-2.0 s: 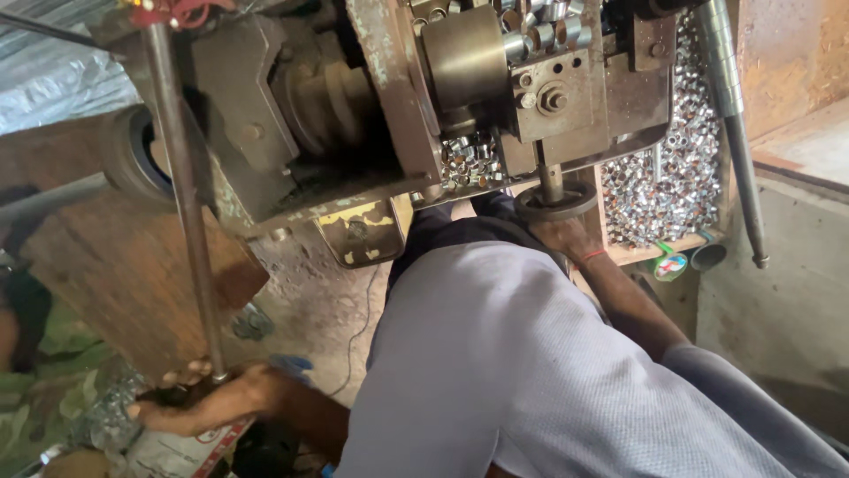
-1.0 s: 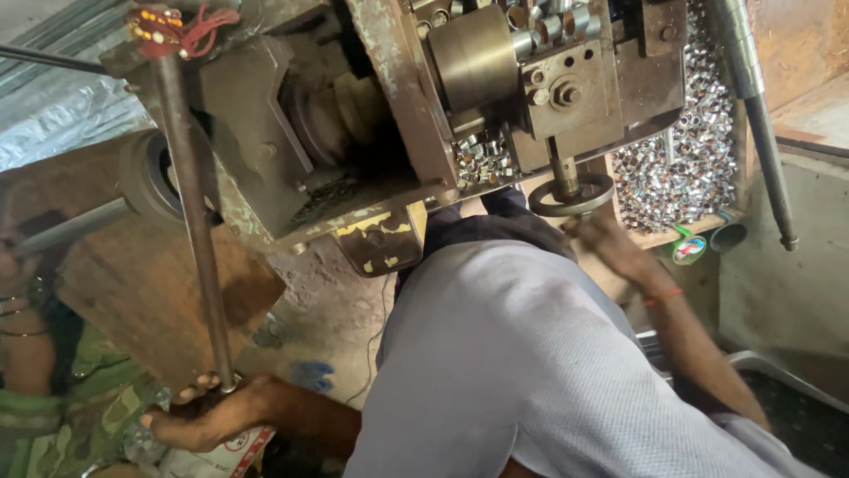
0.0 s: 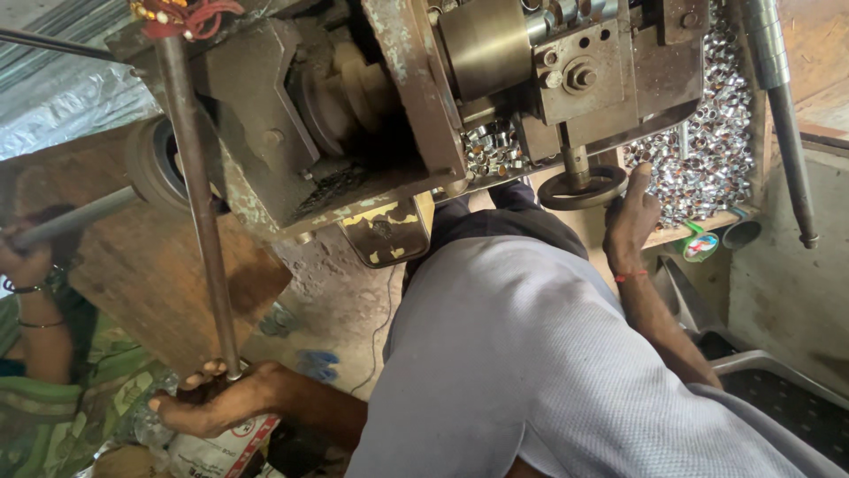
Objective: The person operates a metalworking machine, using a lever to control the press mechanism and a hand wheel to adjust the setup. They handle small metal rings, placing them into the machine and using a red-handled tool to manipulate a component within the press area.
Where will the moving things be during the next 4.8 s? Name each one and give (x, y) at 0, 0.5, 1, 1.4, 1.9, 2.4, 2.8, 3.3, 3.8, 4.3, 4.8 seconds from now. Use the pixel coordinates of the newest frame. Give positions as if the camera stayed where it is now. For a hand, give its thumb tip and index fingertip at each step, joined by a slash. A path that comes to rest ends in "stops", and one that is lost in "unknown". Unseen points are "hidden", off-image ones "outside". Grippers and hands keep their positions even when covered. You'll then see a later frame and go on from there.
long steel lever: (202, 212) (205, 209) (203, 208) (203, 209) (230, 202) (219, 204) (206, 210) (205, 208) (233, 207) stops
metal hand wheel: (582, 187) (585, 188) (581, 190) (581, 195) (583, 196) (583, 194) (588, 189) (581, 198) (603, 200) (583, 216) (583, 216)
left hand: (149, 410)/(168, 384) (157, 407)/(176, 381) (152, 408)/(167, 386) (145, 406)/(165, 382) (247, 368)/(215, 402) (246, 379)/(209, 405) (164, 418)/(179, 388) (164, 406)/(189, 383) (221, 386)/(219, 369) (243, 345)/(254, 339) (241, 333)/(252, 324)
right hand: (648, 166)/(613, 206) (661, 162)/(620, 203) (654, 164)/(622, 205) (578, 192)/(579, 194) (599, 200)/(617, 176) (594, 200)/(600, 189) (554, 212)/(532, 198) (598, 203)/(605, 195) (583, 198)/(573, 184) (621, 195)/(649, 191) outside

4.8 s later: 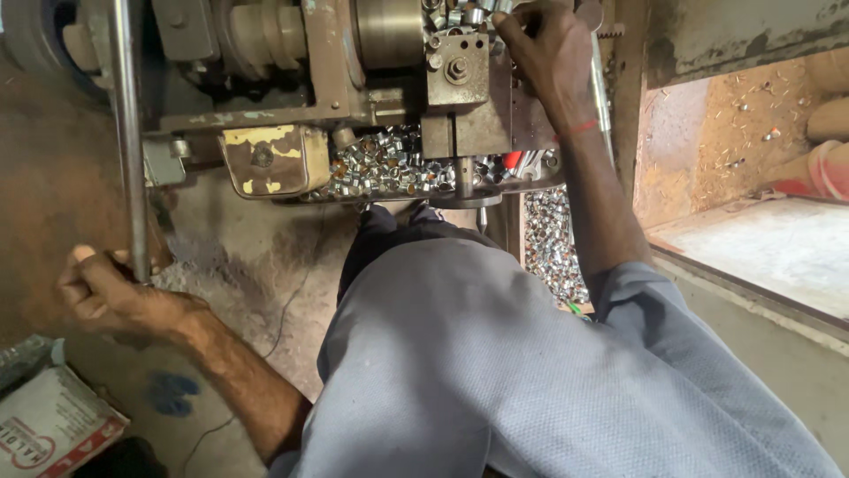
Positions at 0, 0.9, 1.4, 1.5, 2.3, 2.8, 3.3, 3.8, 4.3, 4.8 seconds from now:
long steel lever: (129, 113) (151, 115) (143, 92) (139, 95) (130, 128) stops
small metal ring: hidden (562, 49) (481, 141) (465, 148) (377, 168) (382, 199) (423, 175) (417, 159) (328, 178) (381, 148)
red plastic tool handle: (512, 159) (512, 159) (512, 159) (512, 159) (512, 159) (512, 159) (512, 159) (512, 159) (520, 173) (529, 189)
left hand: (86, 258)/(106, 258) (102, 259)/(113, 253) (109, 247)/(118, 243) (109, 244)/(118, 242) (176, 280)/(163, 284) (355, 200)/(371, 165) (406, 182)/(421, 152) (406, 178)/(404, 136) (314, 190)/(329, 159) (385, 160)/(373, 131)
right hand: (501, 17)/(523, 25) (586, 49)/(559, 60) (515, 136)/(484, 154) (497, 145)/(465, 163) (370, 189)/(380, 179) (382, 221)/(430, 189) (425, 216)/(485, 160) (504, 167)/(520, 160) (485, 139)/(493, 146) (534, 213)/(539, 197)

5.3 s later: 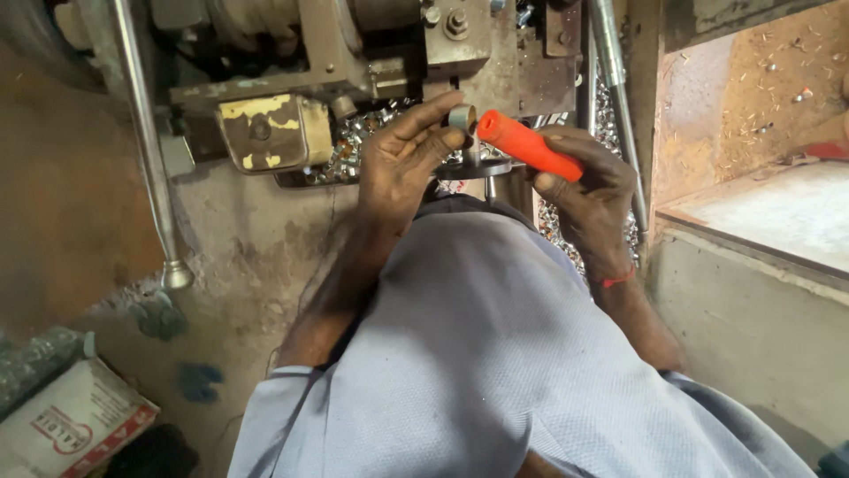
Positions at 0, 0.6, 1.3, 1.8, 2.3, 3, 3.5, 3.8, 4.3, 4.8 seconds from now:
small metal ring: (462, 118) (463, 140) (471, 156) (470, 155) (466, 164) (484, 182) (493, 187) (494, 187) (490, 185) (485, 189)
red plastic tool handle: (529, 146) (513, 152) (527, 170) (519, 177) (519, 179) (510, 185) stops
left hand: (457, 138)/(456, 95) (452, 157)/(463, 123) (478, 178)/(482, 157) (463, 167)/(474, 146) (471, 178)/(481, 151) (499, 197)/(493, 161) (503, 203)/(500, 176) (503, 204)/(499, 181) (498, 197)/(492, 174) (494, 202)/(486, 180)
right hand: (539, 182)/(552, 143) (526, 179)/(535, 151) (519, 194)/(533, 157) (506, 190)/(518, 160) (504, 197)/(513, 166) (490, 203)/(495, 163) (497, 206)/(521, 185) (498, 210)/(531, 189) (502, 204)/(518, 180) (502, 211)/(512, 185)

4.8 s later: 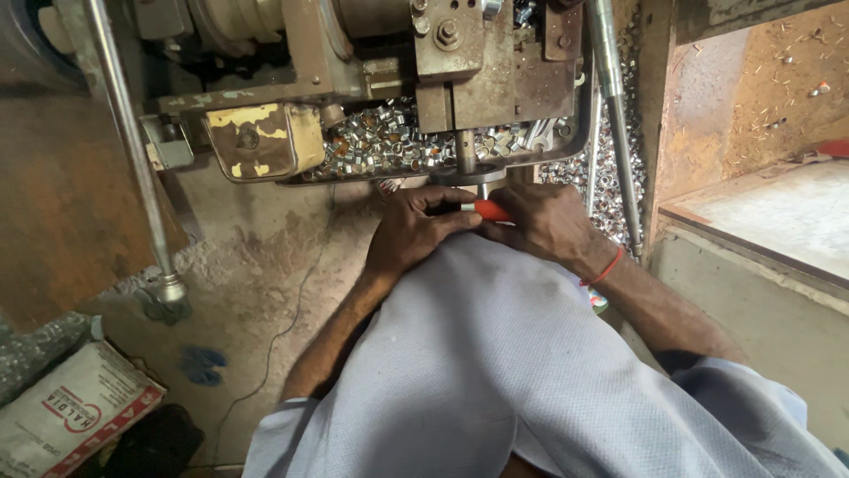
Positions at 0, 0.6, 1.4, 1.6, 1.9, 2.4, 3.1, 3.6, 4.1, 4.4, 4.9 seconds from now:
small metal ring: (468, 207) (468, 209) (475, 206) (480, 205) (484, 204) (470, 197) (463, 173) (444, 158) (441, 160) (438, 155) (468, 180)
red plastic tool handle: (494, 211) (494, 215) (504, 212) (513, 209) (513, 208) (510, 192) (498, 209) (473, 195) (469, 195) (462, 185) (493, 171)
left hand: (476, 221)/(470, 197) (477, 224)/(475, 202) (481, 219)/(482, 202) (484, 220)/(488, 201) (495, 218)/(493, 195) (487, 220)/(482, 174) (452, 191)/(455, 131) (423, 170)/(420, 113) (426, 172)/(409, 107) (422, 163)/(406, 117) (496, 208)/(482, 156)
right hand: (486, 227)/(497, 201) (483, 234)/(502, 206) (492, 230)/(509, 199) (499, 228)/(509, 193) (498, 228)/(514, 196) (500, 208)/(494, 187) (497, 172)/(470, 216) (470, 165)/(471, 205) (472, 163)/(451, 201) (462, 168)/(450, 196) (497, 179)/(491, 172)

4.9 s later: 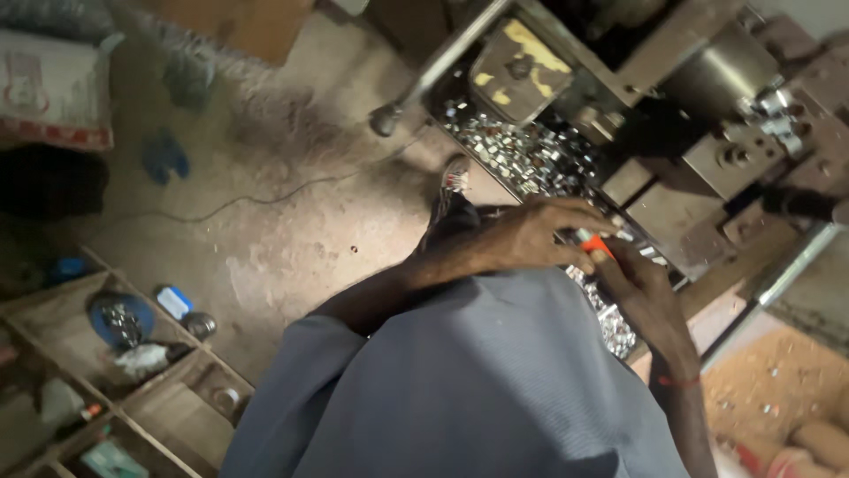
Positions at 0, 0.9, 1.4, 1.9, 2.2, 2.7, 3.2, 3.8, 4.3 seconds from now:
small metal ring: (585, 238) (569, 255) (558, 253) (555, 268) (548, 267) (549, 274) (547, 274) hidden hidden
red plastic tool handle: (598, 248) (597, 270) (587, 271) (583, 284) (577, 284) (581, 291) (579, 293) (770, 249) (770, 137)
left hand: (587, 276)/(613, 232) (562, 275)/(577, 249) (554, 273)/(568, 247) (550, 285)/(562, 261) (542, 284)/(555, 262) (544, 289)/(554, 268) (542, 290)/(552, 270) (512, 202)/(521, 189) (520, 163)/(512, 133)
right hand: (600, 257)/(591, 247) (583, 273)/(587, 260) (571, 280)/(578, 254) (568, 294)/(569, 271) (563, 298)/(564, 277) (568, 299)/(566, 278) (569, 302)/(567, 284) (744, 236)/(755, 236) (739, 143)/(779, 141)

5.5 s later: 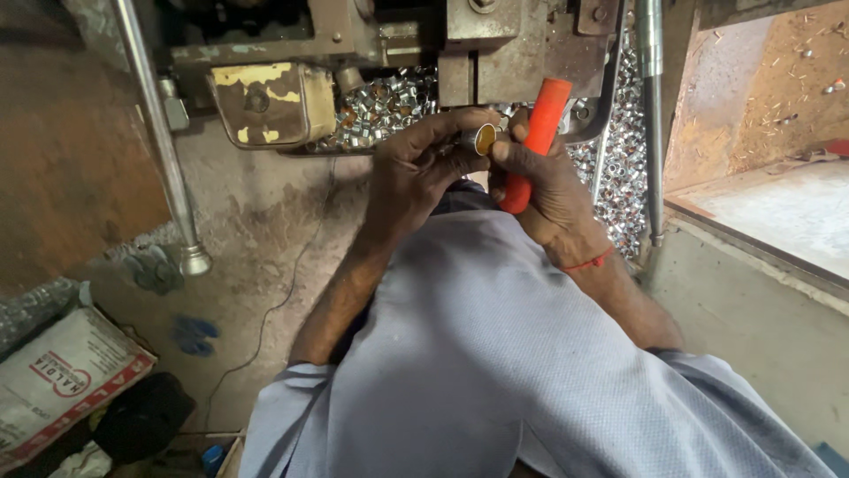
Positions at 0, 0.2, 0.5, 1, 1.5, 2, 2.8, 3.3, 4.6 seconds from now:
small metal ring: (486, 139) (474, 136) (470, 132) (466, 131) (472, 130) (474, 163) (453, 168) (448, 166) hidden
red plastic tool handle: (536, 143) (549, 139) (540, 141) (515, 141) (513, 147) (502, 168) (506, 174) (580, 172) (584, 100)
left hand: (477, 153)/(483, 116) (472, 152)/(474, 117) (463, 145)/(466, 116) (464, 148)/(468, 112) (473, 141)/(477, 108) (486, 182)/(486, 145) (458, 182)/(457, 162) (457, 182)/(423, 118) (383, 121)/(373, 108)
right hand: (500, 149)/(518, 133) (528, 141)/(547, 118) (544, 166)/(552, 121) (513, 164)/(513, 134) (511, 161)/(508, 134) (501, 180)/(497, 152) (495, 186)/(505, 151) (573, 175)/(580, 154) outside

